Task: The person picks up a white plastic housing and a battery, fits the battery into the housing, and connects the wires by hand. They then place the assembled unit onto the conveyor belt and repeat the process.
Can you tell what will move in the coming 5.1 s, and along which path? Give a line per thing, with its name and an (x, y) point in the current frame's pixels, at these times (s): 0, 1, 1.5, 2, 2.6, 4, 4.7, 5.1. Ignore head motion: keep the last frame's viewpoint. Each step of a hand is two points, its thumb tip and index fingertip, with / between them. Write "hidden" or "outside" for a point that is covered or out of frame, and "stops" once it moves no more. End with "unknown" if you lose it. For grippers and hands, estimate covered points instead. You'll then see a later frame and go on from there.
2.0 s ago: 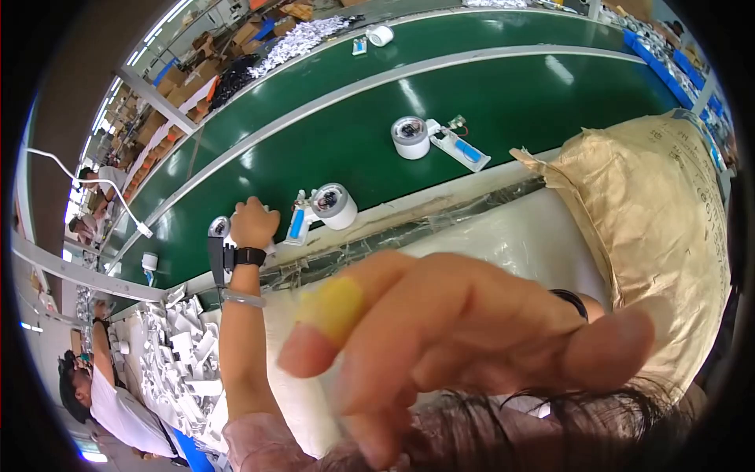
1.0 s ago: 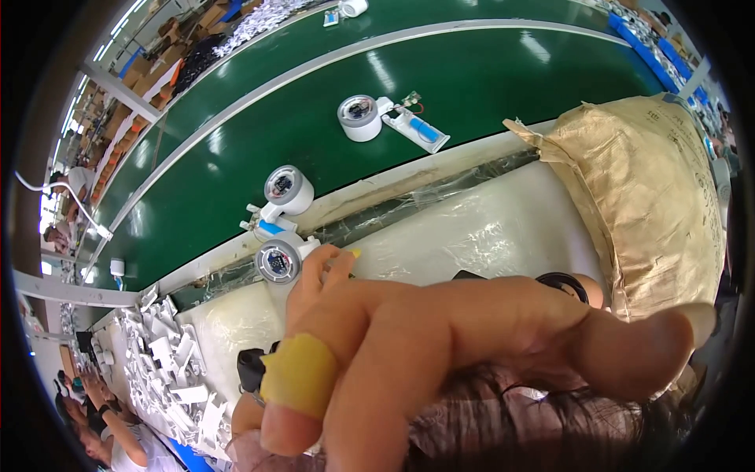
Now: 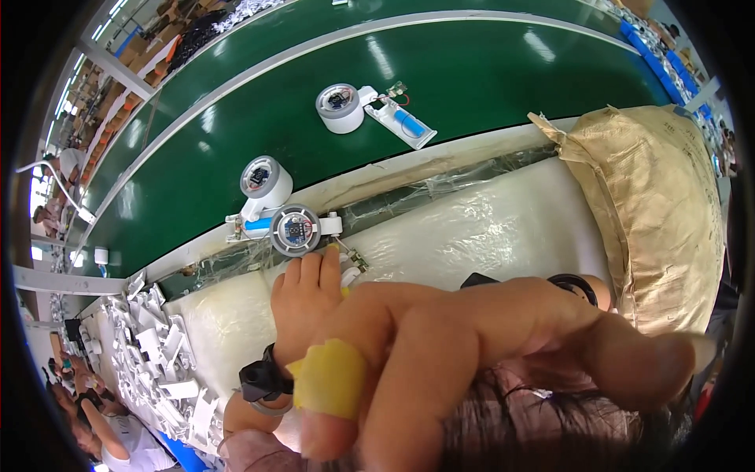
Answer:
white handheld fan assembly with blue battery: (307, 235) (300, 237) (308, 233) (324, 223) (323, 224) (333, 300) (348, 273) (336, 266)
left hand: (339, 284)/(330, 246) (337, 286)/(331, 247) (337, 286)/(333, 247) (353, 280)/(348, 243) (350, 282)/(345, 246) (328, 294)/(346, 277) (315, 251)/(345, 242) (318, 254)/(337, 244)
right hand: (698, 336)/(254, 461) (677, 186)/(275, 319) (655, 290)/(335, 429) (612, 343)/(464, 402) (612, 385)/(549, 378) (372, 303)/(346, 278) (362, 263)/(365, 274) (370, 257)/(364, 249)

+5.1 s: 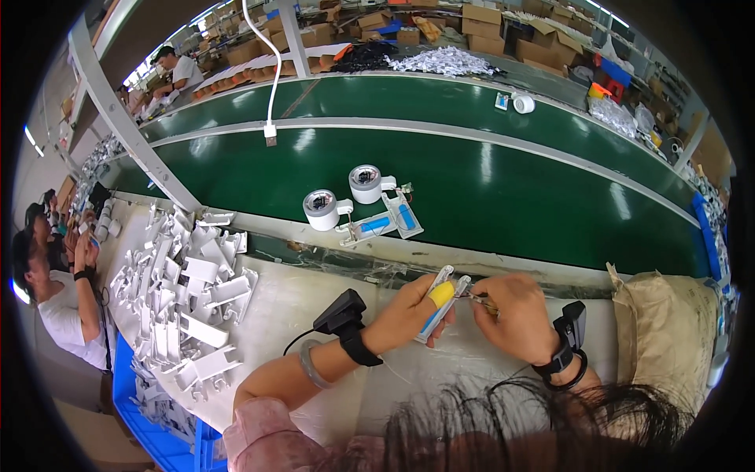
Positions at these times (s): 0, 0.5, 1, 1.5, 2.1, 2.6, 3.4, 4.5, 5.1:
left hand: (445, 291)/(456, 291) (442, 302)/(453, 281) (445, 314)/(454, 275) (449, 327)/(461, 285) (450, 331)/(464, 290) (446, 333)/(464, 294) (452, 325)/(465, 292) (456, 331)/(467, 299) (454, 334)/(468, 300)
right hand: (477, 309)/(480, 301) (469, 306)/(473, 301) (475, 313)/(472, 309) (471, 319)/(471, 318) (473, 319)/(473, 317) (468, 322)/(472, 319) (469, 322)/(472, 322) (469, 329)/(467, 322) (470, 328)/(468, 328)

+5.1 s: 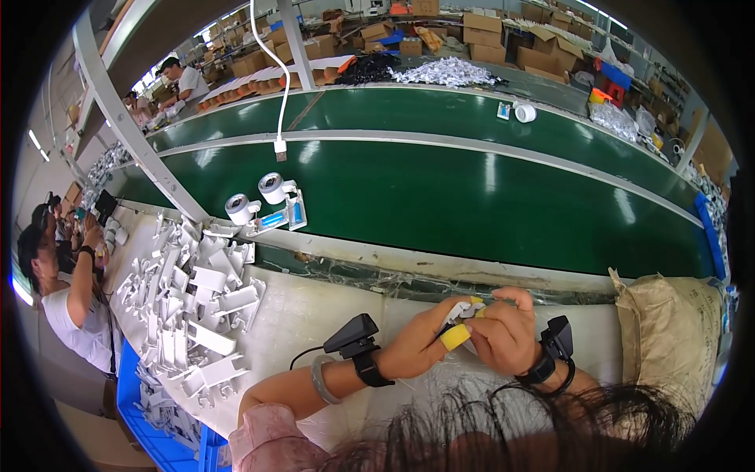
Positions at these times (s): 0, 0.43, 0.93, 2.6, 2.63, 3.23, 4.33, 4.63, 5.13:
white handheld fan assembly with blue battery: (460, 315) (460, 315) (459, 315) (459, 311) (461, 309) (415, 249) (352, 230) stops
white handheld fan assembly with blue battery: (283, 197) (283, 197) (283, 197) (283, 197) (283, 197) (283, 197) (283, 197) (160, 210) (190, 175)
left hand: (457, 333)/(469, 300) (462, 332)/(469, 301) (459, 330)/(469, 302) (453, 322)/(466, 305) (454, 322)/(467, 306) (385, 248)/(371, 229) (290, 176)/(284, 162) (265, 176)/(253, 172) (292, 171)/(288, 171)
right hand: (472, 327)/(471, 326) (471, 327)/(471, 327) (470, 327)/(470, 327) (466, 327)/(465, 325) (467, 327)/(466, 324) (472, 297)/(475, 267) (481, 297)/(481, 287) stops

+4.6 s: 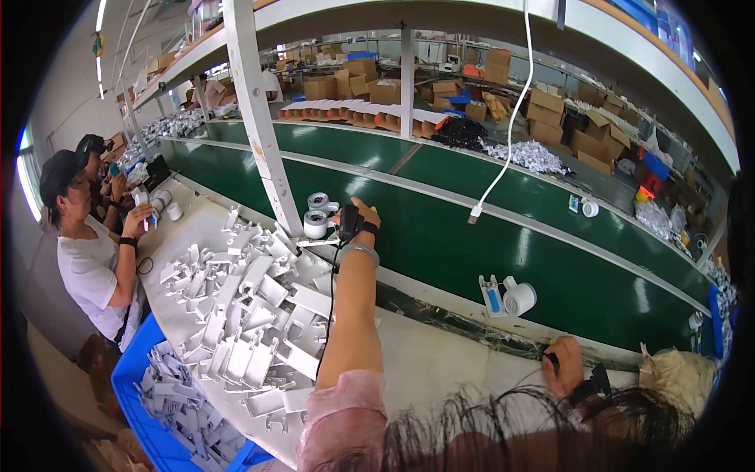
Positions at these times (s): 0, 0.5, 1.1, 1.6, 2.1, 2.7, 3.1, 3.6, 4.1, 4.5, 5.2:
white handheld fan assembly with blue battery: (329, 209) (397, 205) (459, 240) (524, 398) (531, 428) (530, 424) (533, 431) (534, 415) (525, 421) stops
left hand: (386, 209)/(374, 201) (420, 216)/(416, 214) (455, 228)/(461, 221) (539, 380)/(551, 376) (522, 418)/(543, 389) (497, 440)/(531, 416) (520, 438)/(540, 397) (527, 420)/(541, 398) (528, 418)/(531, 416) (527, 419)/(532, 409) (522, 426)/(539, 403)
right hand: (552, 366)/(556, 357) (556, 366)/(560, 358) (553, 360)/(557, 355) (543, 383)/(539, 377) (548, 417)/(543, 416) (533, 439)/(541, 428) (557, 424)/(555, 419) (543, 455)/(543, 452) (557, 432)/(566, 426) (546, 432)/(555, 421) (543, 434)/(551, 426)

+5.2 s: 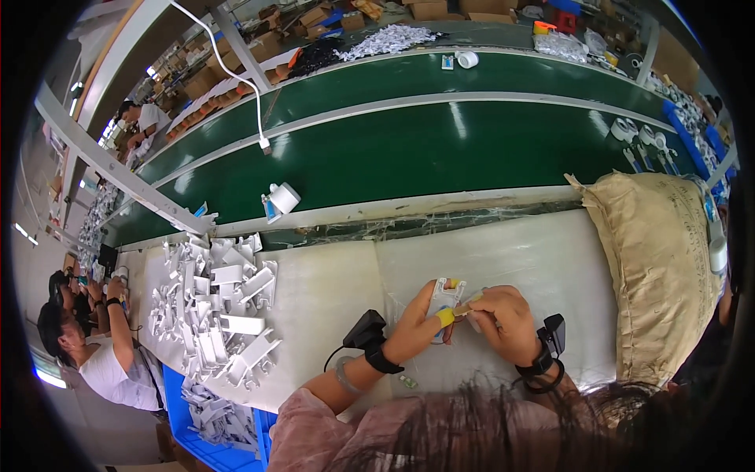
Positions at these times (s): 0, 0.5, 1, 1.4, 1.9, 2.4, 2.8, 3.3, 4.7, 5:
white handheld fan assembly with blue battery: (452, 307) (460, 308) (460, 311) (460, 312) (465, 311) (455, 307) (359, 150) stops
left hand: (445, 315)/(454, 283) (452, 326)/(463, 295) (457, 331)/(467, 299) (458, 332)/(467, 300) (459, 320)/(469, 295) (445, 294)/(460, 288) (381, 256)/(390, 247) (429, 279)/(440, 272) (406, 269)/(406, 255) (417, 270)/(417, 258)
right hand: (474, 315)/(473, 306) (474, 318)/(476, 314) (472, 321)/(474, 316) (473, 320)/(472, 318) (475, 319)/(475, 316) (469, 317)/(473, 305) (469, 316)/(467, 301) (430, 405)/(414, 395) (455, 346)/(444, 325) (461, 342)/(450, 321)

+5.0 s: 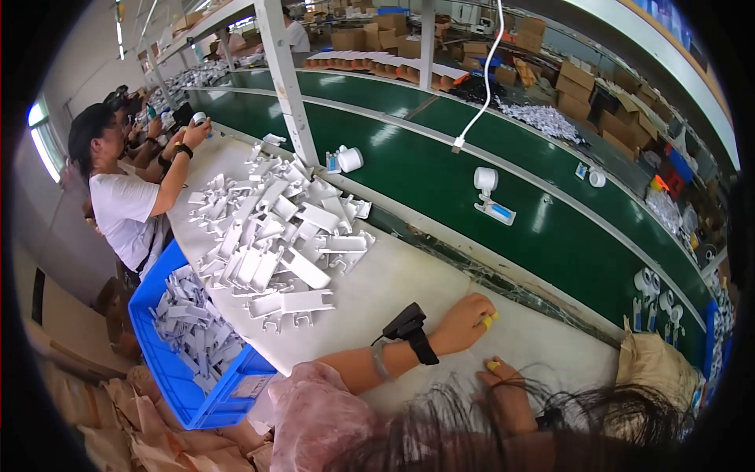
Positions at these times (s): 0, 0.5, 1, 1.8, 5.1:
left hand: (482, 322)/(489, 314) (483, 337)/(490, 331) stops

